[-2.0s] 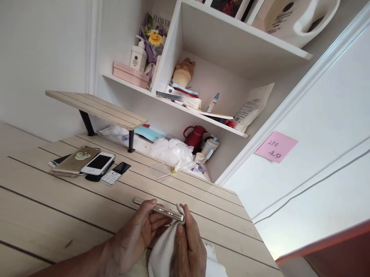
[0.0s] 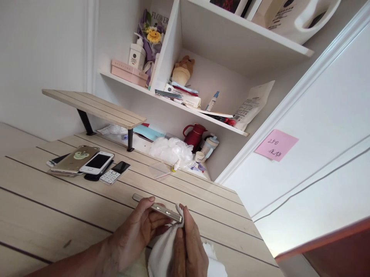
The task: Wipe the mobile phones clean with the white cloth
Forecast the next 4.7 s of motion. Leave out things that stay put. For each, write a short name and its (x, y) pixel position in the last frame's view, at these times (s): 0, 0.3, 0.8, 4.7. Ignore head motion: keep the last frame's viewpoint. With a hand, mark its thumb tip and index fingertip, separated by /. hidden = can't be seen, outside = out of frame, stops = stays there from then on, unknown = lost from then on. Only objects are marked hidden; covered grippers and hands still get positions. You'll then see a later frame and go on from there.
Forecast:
white cloth: (171, 252) (171, 252) (171, 253) (199, 262)
right hand: (182, 231)/(185, 209) (181, 227)/(182, 207) (179, 228)/(181, 209) (165, 248)/(157, 234)

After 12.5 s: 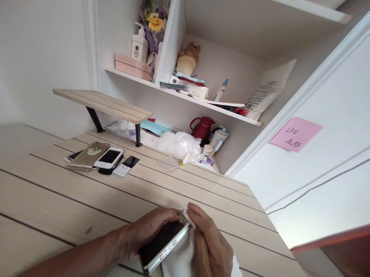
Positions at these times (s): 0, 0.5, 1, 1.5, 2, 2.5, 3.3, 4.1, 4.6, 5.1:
gold-edged smartphone: (166, 242) (165, 241) (165, 240) (169, 240) (168, 240) (168, 238) (168, 234) stops
left hand: (183, 219)/(183, 229) (185, 217)/(184, 230) (187, 224)/(191, 236) (185, 239)/(189, 239) (183, 236)/(187, 233) (183, 231)/(186, 222) (182, 233)/(189, 230) (183, 228)/(188, 231) (183, 231)/(190, 231) (184, 231)/(191, 231)
right hand: (196, 231)/(186, 218) (194, 230)/(185, 216) (199, 224)/(191, 215) (195, 215)/(189, 208) (193, 216)/(189, 209) (198, 216)/(191, 208) (201, 220)/(194, 211) (198, 219)/(191, 208) (200, 219)/(193, 207) (199, 221)/(191, 209)

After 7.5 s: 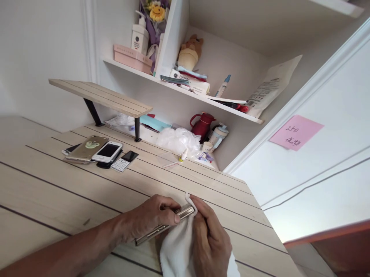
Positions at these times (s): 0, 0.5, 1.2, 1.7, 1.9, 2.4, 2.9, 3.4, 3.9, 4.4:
right hand: (199, 213)/(193, 200) (198, 212)/(191, 200) (188, 226)/(179, 210) (199, 212)/(191, 206) (200, 217)/(190, 208) (200, 220)/(195, 204) (201, 216)/(193, 203) (198, 222)/(192, 205) (199, 220)/(192, 205) (201, 219)/(191, 207)

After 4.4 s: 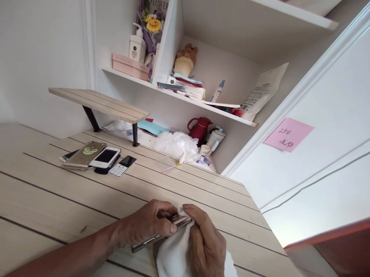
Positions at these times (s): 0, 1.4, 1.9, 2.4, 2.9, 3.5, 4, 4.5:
gold-edged smartphone: (162, 233) (163, 233) (163, 232) (162, 232) (162, 232) (169, 229) (173, 224) (171, 221)
white cloth: (179, 250) (179, 251) (180, 251) (179, 251) (180, 249) (184, 244) (183, 245) (181, 244)
left hand: (178, 235)/(182, 232) (177, 232)/(185, 227) (178, 231)/(186, 226) (178, 229)/(184, 229) (178, 229)/(185, 226) (183, 226)/(191, 225) (183, 221)/(183, 235) (180, 218)/(172, 232)
right hand: (197, 223)/(188, 212) (195, 219)/(186, 206) (194, 216)/(186, 206) (195, 218)/(186, 206) (190, 209)/(184, 204) (195, 210)/(191, 203) (190, 211)/(185, 205) (189, 210)/(183, 204)

